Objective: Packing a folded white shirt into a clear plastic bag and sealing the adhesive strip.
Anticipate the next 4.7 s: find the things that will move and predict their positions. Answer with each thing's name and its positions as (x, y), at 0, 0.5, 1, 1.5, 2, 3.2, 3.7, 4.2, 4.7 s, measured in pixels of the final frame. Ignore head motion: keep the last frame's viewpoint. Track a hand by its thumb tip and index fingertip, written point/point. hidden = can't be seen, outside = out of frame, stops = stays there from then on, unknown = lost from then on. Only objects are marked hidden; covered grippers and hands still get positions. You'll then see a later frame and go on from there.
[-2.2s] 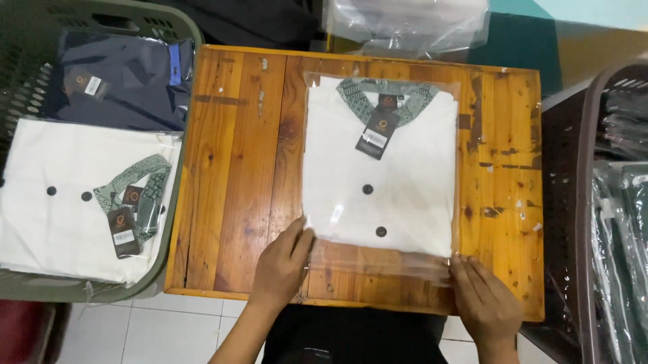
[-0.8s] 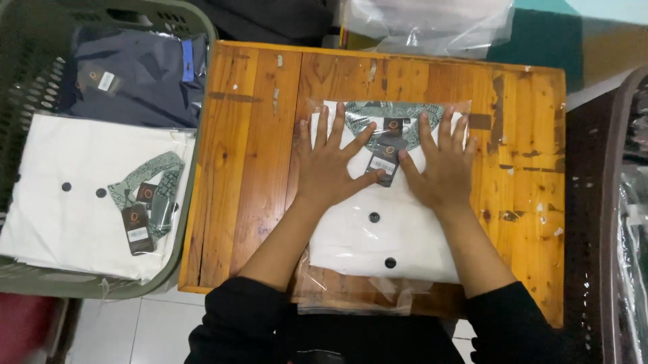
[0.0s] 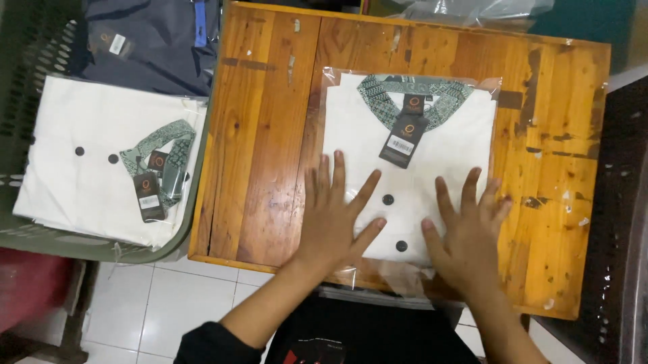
folded white shirt with green collar in clear plastic bag: (405, 174) (405, 145) (406, 133) (410, 130) (411, 127) (411, 129) (409, 129) (406, 125) (409, 133)
left hand: (386, 221)/(380, 170) (351, 194)/(357, 157) (399, 260)/(388, 261) (366, 212)/(365, 204) (342, 121)/(334, 85) (349, 128)/(337, 90) (349, 128)/(337, 89) (380, 203)/(401, 147) (381, 207)/(404, 151)
right hand: (424, 221)/(435, 179) (423, 187)/(435, 147) (425, 268)/(428, 277) (380, 268)/(382, 233) (393, 292)/(402, 252) (373, 279)/(383, 226) (373, 285)/(377, 240) (471, 170)/(524, 125) (434, 158)/(455, 120)

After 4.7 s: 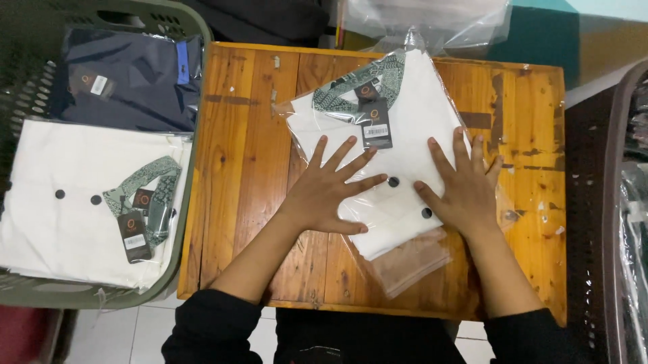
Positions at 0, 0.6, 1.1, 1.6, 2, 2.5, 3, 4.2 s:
folded white shirt with green collar in clear plastic bag: (390, 160) (392, 189) (430, 135) (376, 182) (375, 172) (388, 161) (388, 153) (391, 160)
left hand: (369, 233)/(386, 178) (350, 149)/(331, 111) (342, 115)/(345, 84) (257, 116)/(256, 88) (356, 194)/(350, 134) (348, 245)/(352, 199) (371, 283)/(380, 246) (346, 293)/(356, 273)
right hand: (415, 182)/(432, 144) (470, 188)/(493, 176) (542, 147)/(557, 144) (415, 263)/(419, 229) (423, 192)/(429, 152) (433, 245)/(433, 207) (465, 226)/(465, 196) (367, 287)/(365, 286)

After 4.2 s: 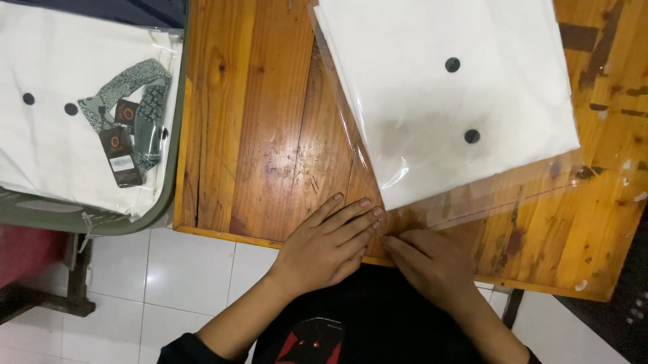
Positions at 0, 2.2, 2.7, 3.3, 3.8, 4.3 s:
folded white shirt with green collar in clear plastic bag: (448, 86) (428, 87) (419, 99) stops
thin adhesive backing strip: (496, 208) (590, 274) (605, 276) hidden hidden hidden
left hand: (365, 246)/(380, 225) (343, 228)/(348, 225) (309, 230)/(317, 219) (308, 209)/(318, 206) (313, 208)/(319, 207) (308, 205)/(311, 205)
right hand: (390, 242)/(388, 240) outside (646, 261)/outside (516, 215)/(523, 214) (520, 215)/(523, 213) (514, 214)/(516, 205)

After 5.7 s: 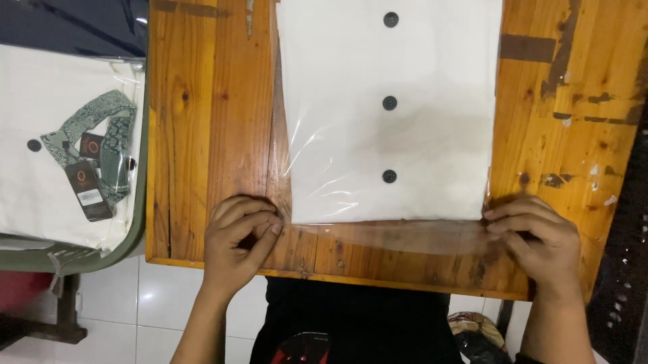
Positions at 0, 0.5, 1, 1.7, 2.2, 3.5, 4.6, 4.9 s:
folded white shirt with green collar in clear plastic bag: (388, 108) (388, 108) (391, 105) (389, 108) (388, 108) (389, 96) (384, 156) (381, 156)
left hand: (277, 222)/(280, 223) (288, 232)/(285, 223) (287, 218)/(282, 215) (283, 217)/(282, 216) (285, 209)/(281, 210) (353, 179)/(314, 121) (389, 62)/(383, 14) (360, 53)/(353, 2)
right hand: (491, 227)/(490, 230) (488, 213)/(491, 209) (489, 214)/(486, 212) (495, 209)/(490, 210) (496, 200)/(495, 201) (432, 154)/(441, 105) (402, 57)/outside (415, 57)/(422, 4)

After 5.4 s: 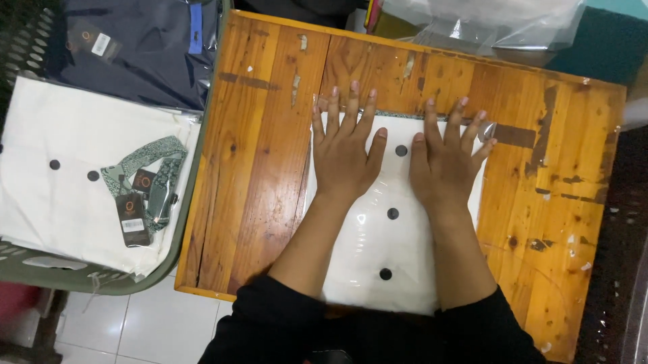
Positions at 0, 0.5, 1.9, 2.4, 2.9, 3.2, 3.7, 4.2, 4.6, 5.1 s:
folded white shirt with green collar in clear plastic bag: (393, 211) (393, 211) (388, 210) (466, 173) (403, 192) (408, 196) (415, 193) (351, 207) (213, 214) (149, 198)
left hand: (383, 131)/(373, 92) (389, 132)/(373, 93) (406, 128)/(401, 92) (366, 119)/(359, 95) (269, 134)/(269, 125) (334, 169)/(311, 173) (330, 178)/(311, 166) (265, 184)/(269, 165) (119, 206)/(118, 174) (113, 272)/(81, 246)
right hand: (421, 136)/(431, 102) (417, 136)/(427, 103) (441, 275)/(469, 244) (603, 236)/(589, 225) (433, 305)/(441, 273) (510, 229)/(488, 222) (494, 215)/(524, 199) (415, 236)/(450, 211) (294, 251)/(324, 184) (220, 117)/(182, 80)

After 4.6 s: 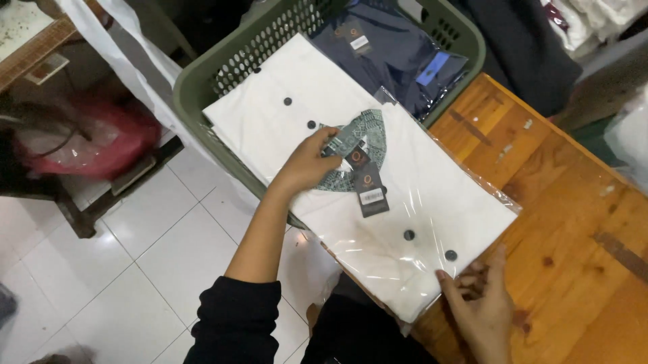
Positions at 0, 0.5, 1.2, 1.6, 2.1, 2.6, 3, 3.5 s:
folded white shirt with green collar in clear plastic bag: (397, 207) (363, 167) (401, 202) (424, 264) (425, 256) (338, 166) (307, 117) (314, 122)
left hand: (337, 159)/(344, 136) (313, 204)/(300, 171) (344, 217)/(334, 191) (351, 227)/(319, 191) (342, 254)/(331, 237) (261, 126)/(279, 116) (240, 81)/(235, 68) (262, 90)/(239, 74)
right hand: (442, 276)/(504, 240) (443, 142)/(454, 105) (411, 254)/(427, 216) (439, 299)/(449, 261) (431, 281)/(449, 245) (375, 253)/(376, 205) (325, 199)/(329, 156) (318, 241)/(301, 198)

